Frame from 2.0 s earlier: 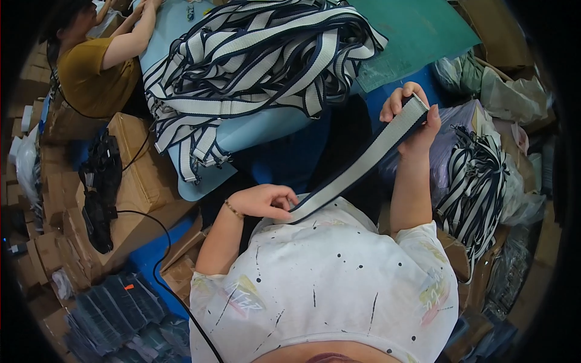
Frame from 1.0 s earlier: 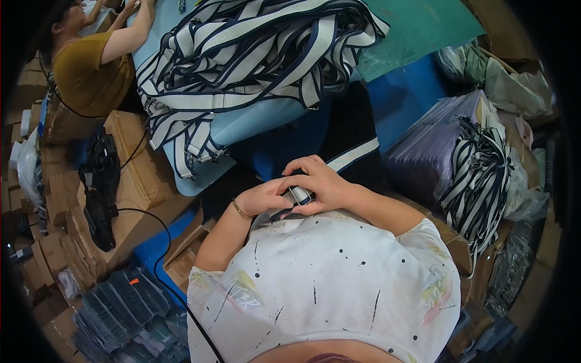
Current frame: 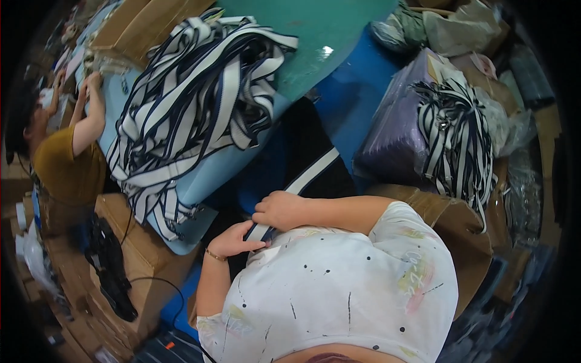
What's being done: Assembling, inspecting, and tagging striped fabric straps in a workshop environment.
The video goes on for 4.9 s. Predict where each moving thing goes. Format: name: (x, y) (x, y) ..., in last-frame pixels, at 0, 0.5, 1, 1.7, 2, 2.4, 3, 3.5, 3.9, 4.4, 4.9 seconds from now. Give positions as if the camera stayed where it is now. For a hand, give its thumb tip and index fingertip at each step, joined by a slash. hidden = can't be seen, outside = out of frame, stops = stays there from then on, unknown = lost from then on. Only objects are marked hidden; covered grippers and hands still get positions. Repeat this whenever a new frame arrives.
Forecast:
white strap with navy edges: (294, 188) (249, 228) (269, 198) (281, 205) (276, 203) (271, 204) (251, 188) (241, 181) (248, 184) (252, 193) (262, 182)
white paper tag strip: hidden hidden hidden hidden hidden hidden (244, 93) (277, 208) (256, 200) (249, 210) (242, 202)
left hand: (263, 243)/(265, 233) (230, 243)/(235, 246) (240, 221)/(246, 226) (265, 232)/(270, 231) (261, 228)/(267, 227) (254, 236)/(262, 229) (235, 219)/(241, 213) (228, 207)/(234, 200) (243, 209)/(244, 201) (242, 216)/(245, 206) (252, 210)/(246, 202)
right hand: (271, 222)/(263, 217) (267, 229)/(251, 217) (303, 69)/(298, 63) (243, 21)/(240, 18) (242, 22)/(244, 23) (239, 19)/(241, 21) (292, 99)/(282, 94) (312, 205)/(304, 210) (277, 200)/(266, 203) (276, 209)/(267, 212) (252, 215)/(247, 206)

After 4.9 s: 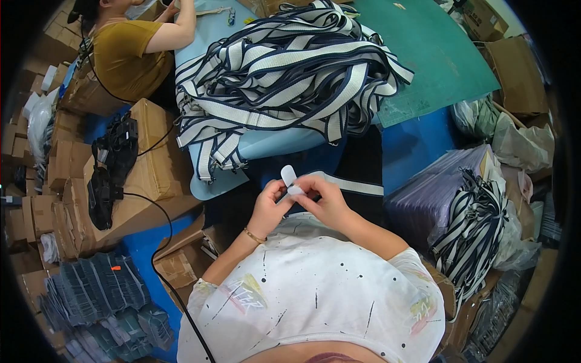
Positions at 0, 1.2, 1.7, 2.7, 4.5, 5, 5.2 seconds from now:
white strap with navy edges: (318, 177) (310, 177) (305, 184) (314, 183) (306, 209) (316, 224) (317, 223)
white paper tag strip: (292, 184) (296, 178) (295, 179) (303, 188) (306, 203) (307, 223) (308, 221)
left hand: (295, 195)/(292, 185) (292, 183)/(294, 177) (291, 183)/(294, 174) (297, 193)/(305, 186) (298, 199)/(299, 193) (298, 225)/(300, 221) (298, 223)/(301, 216)
right hand: (297, 200)/(297, 190) (301, 185)/(303, 182) (300, 184)/(301, 183) (305, 189)/(301, 190) (307, 196)/(308, 186) (308, 213)/(321, 203) (309, 209)/(322, 201)

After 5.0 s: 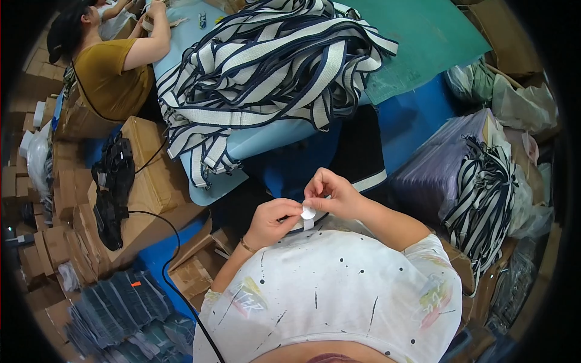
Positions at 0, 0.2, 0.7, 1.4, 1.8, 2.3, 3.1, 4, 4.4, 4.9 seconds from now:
white strap with navy edges: (318, 215) (318, 213) (319, 221) (323, 221) (326, 218) (318, 212) (309, 205) (322, 222) stops
white paper tag strip: (308, 215) (309, 213) (308, 219) (315, 220) (317, 218) (314, 235) (318, 224) (314, 220) (313, 221) (314, 214)
left hand: (299, 219)/(301, 214) (299, 216)/(302, 209) (302, 224)/(306, 218) (307, 228)/(312, 219) (307, 230)/(312, 222) (314, 236)/(316, 233) (310, 229)/(314, 221) (308, 231)/(314, 219) (316, 227)/(315, 220) (314, 227)/(316, 221)
right hand: (307, 205)/(319, 193) (308, 201)/(321, 191) (304, 208)/(317, 197) (312, 213)/(317, 199) (313, 206)/(328, 194) (301, 227)/(307, 213) (317, 208)/(328, 201) (308, 204)/(322, 198) (304, 211)/(316, 204) (313, 195)/(332, 192)

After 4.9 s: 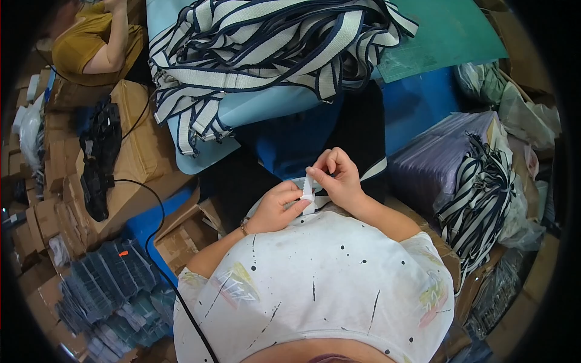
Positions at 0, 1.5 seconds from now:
white strap with navy edges: (320, 201) (316, 182)
white paper tag strip: (308, 192) (300, 180)
left hand: (307, 206)/(309, 199) (300, 195)/(305, 180)
right hand: (309, 171)/(330, 170) (286, 157)/(306, 155)

